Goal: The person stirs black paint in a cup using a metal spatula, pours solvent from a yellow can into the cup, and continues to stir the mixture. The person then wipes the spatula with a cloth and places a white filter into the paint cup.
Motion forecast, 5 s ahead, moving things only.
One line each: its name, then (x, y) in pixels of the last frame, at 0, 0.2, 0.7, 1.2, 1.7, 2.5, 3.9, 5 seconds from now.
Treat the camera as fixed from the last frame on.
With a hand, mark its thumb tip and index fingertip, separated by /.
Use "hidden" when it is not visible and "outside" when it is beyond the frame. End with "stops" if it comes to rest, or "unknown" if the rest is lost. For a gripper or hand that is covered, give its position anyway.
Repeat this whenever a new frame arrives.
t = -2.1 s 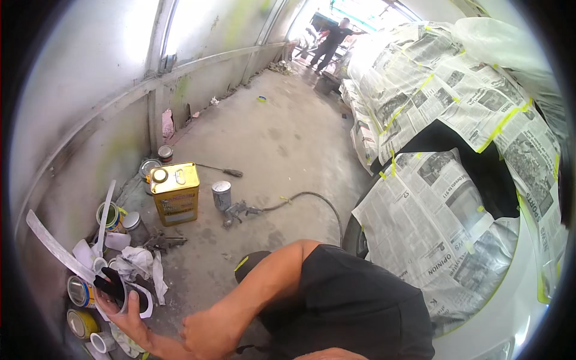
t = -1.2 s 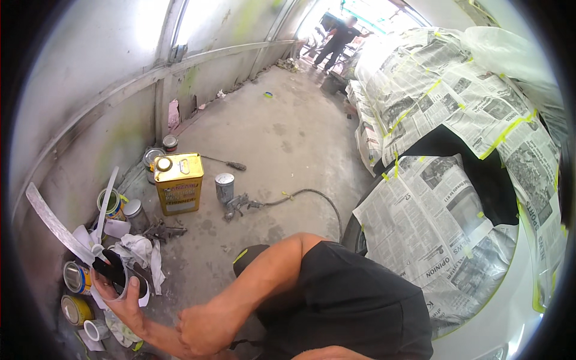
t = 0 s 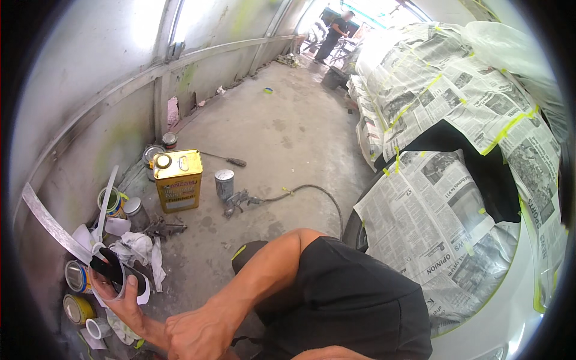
right hand: outside/(187, 358) outside/(189, 355) outside outside outside/(175, 357) outside/(157, 357) outside/(172, 354) outside/(167, 359)

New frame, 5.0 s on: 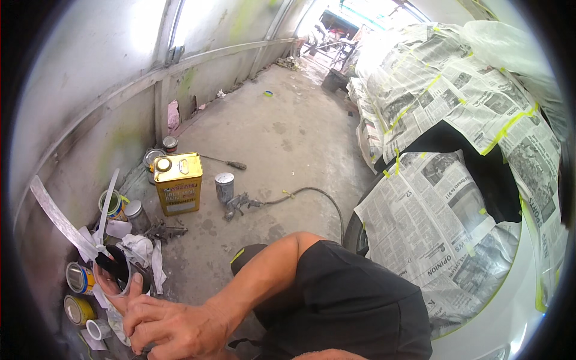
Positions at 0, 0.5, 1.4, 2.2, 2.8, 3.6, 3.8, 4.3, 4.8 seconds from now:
right hand: outside/(165, 358) outside/(164, 356) outside/(167, 357) outside/(172, 356) outside/(175, 355) stops

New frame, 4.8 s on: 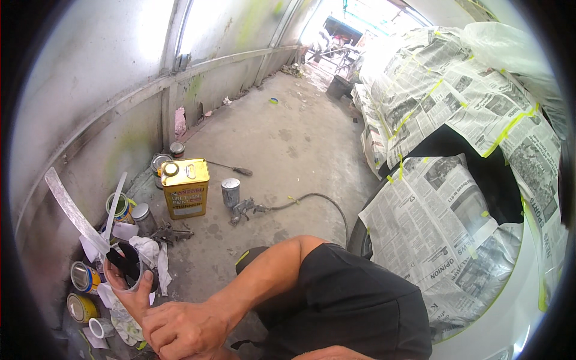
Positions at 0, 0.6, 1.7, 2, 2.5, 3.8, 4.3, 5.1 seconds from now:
clear plastic mixing cup: (123, 268) (124, 266) (121, 268) (122, 267) (123, 267) (124, 268) (127, 272) (121, 281)
long metal spatula: (81, 223) (82, 222) (80, 224) (81, 223) (83, 222) (82, 224) (95, 239) (92, 254)
left hand: (145, 272)/(109, 249) (146, 271)/(111, 249) (143, 273)/(108, 251) (144, 272)/(109, 250) (145, 271)/(110, 249) (169, 285)/(126, 262) (144, 275)/(111, 255) (138, 281)/(108, 264)

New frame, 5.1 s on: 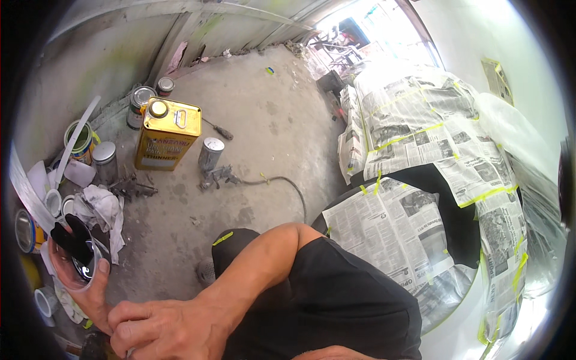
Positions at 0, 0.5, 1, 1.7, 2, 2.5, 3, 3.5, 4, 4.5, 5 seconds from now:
clear plastic mixing cup: (74, 256) (77, 241) (79, 236) (90, 258) (71, 245) (76, 241) (80, 252) (99, 266) (64, 290) (95, 274) (145, 279)
long metal spatula: (39, 211) (31, 167) (32, 155) (31, 171) hidden (26, 160) (25, 166) (21, 184) hidden hidden (107, 192)
left hand: (96, 259)/(56, 227) (100, 248)/(59, 215) (109, 244)/(62, 205) (154, 314)/(76, 267) (101, 256)/(52, 219) (107, 251)/(58, 210) (138, 263)/(75, 233) (144, 278)/(69, 227) (97, 302)/(34, 240) (136, 291)/(64, 230) (172, 322)/(128, 235)
right hand: outside outside outside outside outside outside outside outside outside outside (104, 221)/(107, 159)

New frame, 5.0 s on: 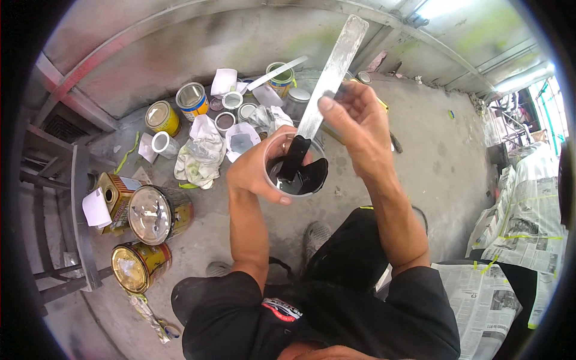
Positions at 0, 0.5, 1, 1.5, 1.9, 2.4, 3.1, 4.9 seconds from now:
clear plastic mixing cup: (296, 166) (290, 182) (296, 160) (291, 119) (284, 124) (290, 116) (273, 99) (343, 95)
long metal spatula: (325, 93) (328, 109) (333, 98) (356, 110) (355, 119) (359, 108) (346, 71) (373, 91)
left hand: (285, 204)/(307, 136) (259, 205)/(307, 163) (268, 181)/(303, 137) (250, 128)/(265, 105) (253, 109)/(280, 107) (259, 110)/(281, 109) (239, 103)/(265, 95) (300, 89)/(324, 94)
right hand: (319, 98)/(330, 82) (292, 141)/(288, 142) (303, 128)/(306, 137) (311, 107)/(311, 109) (302, 117)/(302, 108) (302, 100)/(311, 90) (288, 132)/(322, 72) (321, 106)/(387, 62)

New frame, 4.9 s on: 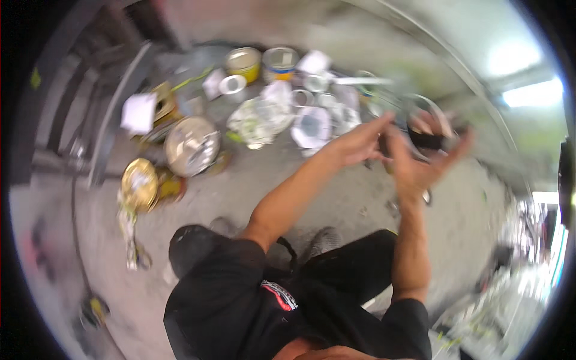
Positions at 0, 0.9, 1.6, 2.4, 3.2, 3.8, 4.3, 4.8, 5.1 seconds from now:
clear plastic mixing cup: (418, 131) (261, 109) (210, 117) (174, 122) (163, 121) (206, 112) (209, 133) (246, 127) (345, 148)
long metal spatula: (445, 141) (340, 49) (208, 51) (139, 102) (133, 89) (195, 33) (195, 77) (277, 25) (413, 75)
round silver paint can lid: (192, 147) (184, 155) (156, 150) (150, 156) (153, 154) (155, 152) (159, 148) (187, 149) (189, 149)
left hand: (385, 108)/(397, 121) (221, 146)/(179, 116) (156, 134)/(162, 115) (143, 137)/(158, 117) (145, 136)/(158, 115) (145, 138)/(158, 118) (152, 137)/(160, 117) (220, 139)/(178, 114) (218, 138)/(179, 114)
right hand: (398, 131)/(466, 125) (258, 125)/(277, 53) (221, 133)/(185, 86) (202, 120)/(146, 121) (187, 112)/(128, 113) (190, 119)/(186, 55) (195, 148)/(220, 93) (234, 145)/(294, 71) (309, 161)/(406, 121)

